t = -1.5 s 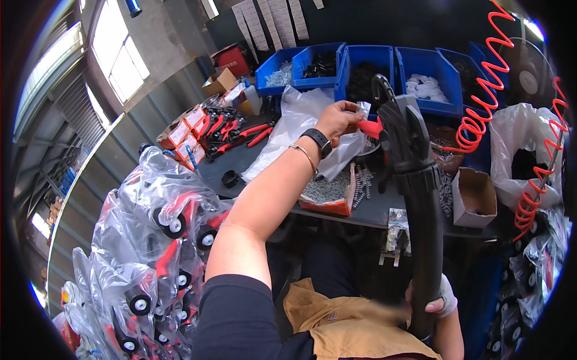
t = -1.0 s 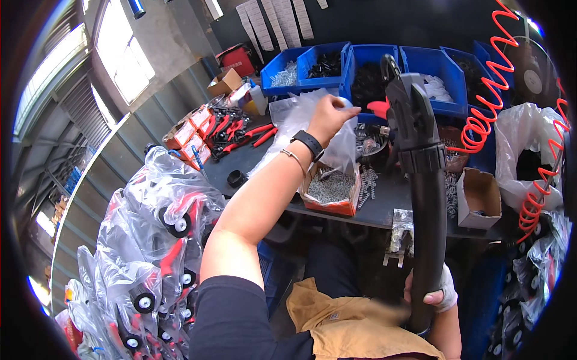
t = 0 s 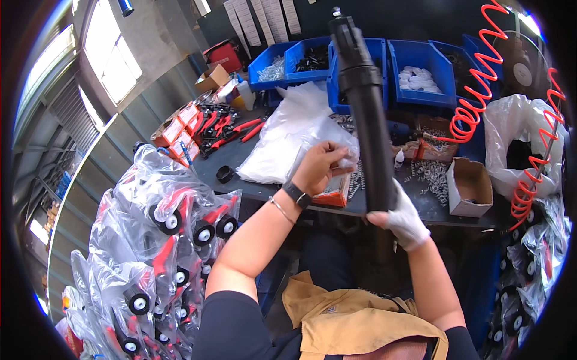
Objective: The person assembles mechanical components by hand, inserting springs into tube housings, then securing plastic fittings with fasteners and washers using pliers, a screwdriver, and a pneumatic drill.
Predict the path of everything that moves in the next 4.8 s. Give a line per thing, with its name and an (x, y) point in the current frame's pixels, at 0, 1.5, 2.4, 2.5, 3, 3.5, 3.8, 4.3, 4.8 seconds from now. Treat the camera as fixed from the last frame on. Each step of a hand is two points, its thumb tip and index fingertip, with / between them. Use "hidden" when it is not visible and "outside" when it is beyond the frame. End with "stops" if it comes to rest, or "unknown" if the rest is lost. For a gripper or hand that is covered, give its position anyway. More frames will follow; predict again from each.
black tube assembly with red lever: (371, 135) (371, 197) (347, 188) (372, 211) (432, 157) (460, 167) (434, 163) (428, 163) (451, 186)
clear plastic bag: (320, 135) (281, 145) (272, 142) (304, 118) (372, 78) (442, 141) (426, 125) (429, 138) (450, 180)
left hand: (344, 148)/(344, 150) (259, 130)/(276, 106) (290, 86)/(328, 61) (360, 175)/(386, 147) (313, 123)/(306, 122) (406, 295)/(403, 277) (456, 232)/(464, 185) (451, 219)/(477, 189) (413, 352)/(447, 347)
right hand: (370, 217)/(376, 176) (412, 291)/(389, 256) (395, 278)/(372, 240) (401, 270)/(377, 238) (452, 256)/(408, 241) (482, 261)/(440, 240) (463, 226)/(447, 199) (428, 240)/(425, 204) (443, 263)/(434, 221)

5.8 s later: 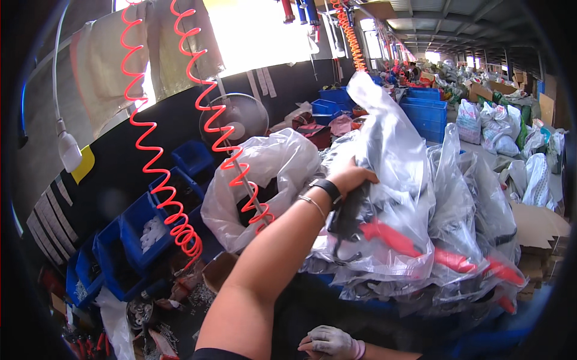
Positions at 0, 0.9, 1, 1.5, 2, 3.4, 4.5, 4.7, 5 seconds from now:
red and black lever handle: (107, 344) (107, 344) (107, 344) (107, 344) (93, 327) outside (207, 352) stops
left hand: (375, 179)/(354, 157) (143, 328)/(134, 322) (111, 352)/(103, 352) (117, 346)/(112, 347) (96, 338)/(101, 339) outside/(198, 356) (203, 349)/(195, 342) (192, 347)/(193, 341) (200, 348)/(191, 340)
right hand: (308, 351)/(305, 350) outside outside (267, 354)/(270, 355) outside/(263, 359) (196, 291)/(197, 288) (199, 320)/(207, 316) (200, 308)/(206, 305) (195, 343)/(190, 334)

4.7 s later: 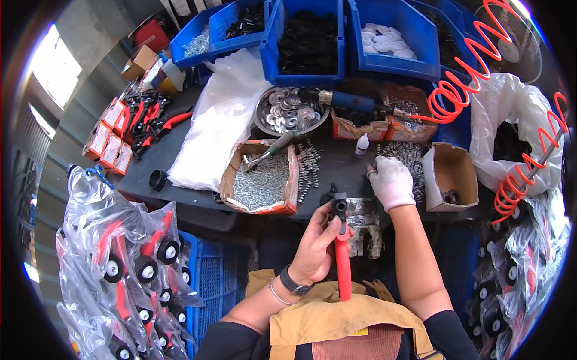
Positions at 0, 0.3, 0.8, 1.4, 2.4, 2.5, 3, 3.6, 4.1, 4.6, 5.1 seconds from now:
red and black lever handle: (342, 238) (345, 235) (370, 234) (376, 227) (398, 269) (397, 269) (380, 289) (343, 174) (328, 198) (306, 231) (331, 203)
flat metal bracket: hidden hidden hidden hidden (427, 271) (425, 269) (409, 284) (354, 191) hidden hidden hidden
left hand: (335, 218)/(335, 205) (346, 230)/(339, 206) (347, 217)/(373, 208) (349, 205)/(372, 198) (406, 260)/(405, 240) (406, 259)/(405, 240) (397, 294)/(413, 265) (348, 198)/(345, 172) (367, 193)/(361, 170) (307, 256)/(294, 214) (341, 232)/(333, 189)
right hand: (373, 168)/(380, 170) (355, 227)/(369, 217) (446, 139)/(448, 140) (454, 108)/(454, 103) (413, 290)/(424, 292) (414, 288)/(423, 291) (414, 283)/(417, 270) (384, 245)/(389, 225) (338, 221)/(339, 210) (144, 176)/(141, 164) (383, 220)/(394, 228)

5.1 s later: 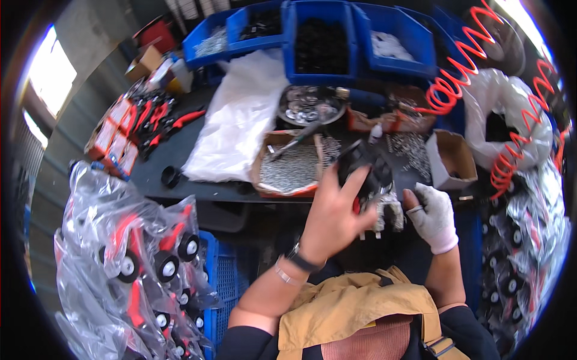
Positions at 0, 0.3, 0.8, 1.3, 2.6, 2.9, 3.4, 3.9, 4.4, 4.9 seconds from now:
red and black lever handle: (362, 180) (367, 161) (359, 180) stops
bare metal hooked rod: hidden hidden hidden hidden (248, 279) (318, 175) (140, 105) (120, 132) (129, 133) (139, 149)
left hand: (373, 205)/(366, 165) (371, 187)/(367, 165) (325, 240)/(320, 238) (276, 293)/(269, 288) (155, 358)/(157, 348) (188, 265)/(184, 255) (200, 228)/(181, 217) (185, 247)/(170, 243) (158, 215)/(160, 212) (154, 197)/(159, 191)
right hand: (406, 193)/(415, 200) (426, 230)/(433, 234) (395, 251)/(404, 250) (338, 280)/(356, 279) (292, 287)/(239, 269) (378, 146)/(329, 164) (142, 129)/(148, 117) (127, 151)/(125, 152) (132, 148)/(136, 140) (137, 157)/(146, 153)

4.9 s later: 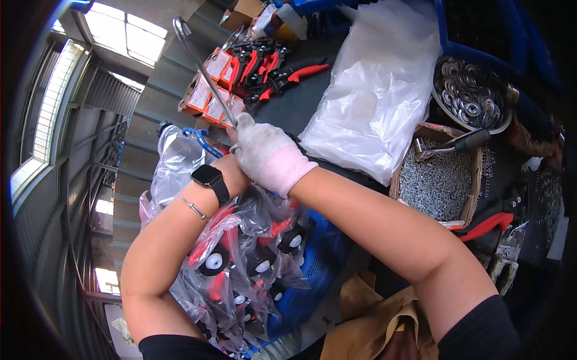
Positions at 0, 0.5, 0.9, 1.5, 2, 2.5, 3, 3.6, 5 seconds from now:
bare metal hooked rod: (234, 124) (250, 146) (241, 139) (231, 159) (240, 146) (229, 137) (231, 141) hidden hidden
metal rod with blue hook: (213, 150) (206, 146) (236, 171) (205, 146) (98, 56) (105, 60) (87, 65) (105, 220) (428, 318)
left hand: (257, 170)/(264, 162) (233, 167)/(233, 166) (230, 164)/(229, 163) (189, 137)/(191, 132) (76, 61)/(73, 58) (63, 98)/(61, 92) (75, 75)/(77, 75) (140, 173)/(142, 168) (184, 75)/(186, 66)
right hand: (231, 136)/(245, 128) (250, 163)/(258, 152) (243, 154)/(249, 143) (242, 173)/(247, 163) (249, 167)/(253, 159) (243, 156)/(245, 149) (250, 165)/(255, 141) (298, 116)/outside (475, 305)/(475, 288)

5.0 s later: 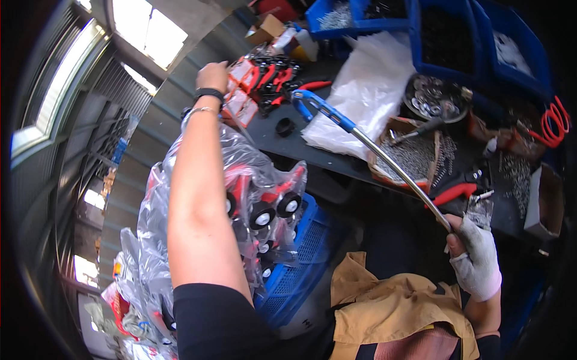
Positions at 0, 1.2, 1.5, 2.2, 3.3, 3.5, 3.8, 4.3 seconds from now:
metal rod with blue hook: (392, 166) (397, 188) (396, 188) (472, 270) (428, 294) (423, 295) (421, 303) (401, 301)
left hand: (222, 68)/(223, 62) (252, 112)/(248, 109) (260, 71)/(254, 74) (457, 281)/(455, 275) (411, 296)/(415, 299) (413, 298)/(414, 296) (409, 305)/(415, 305) (412, 308)/(415, 302)
right hand: (451, 237)/(446, 219) (441, 251)/(437, 236) (434, 251)/(432, 238) (479, 276)/(491, 244) (487, 277)/(478, 241) (447, 282)/(441, 254) (467, 289)/(453, 274) (442, 322)/(435, 298)

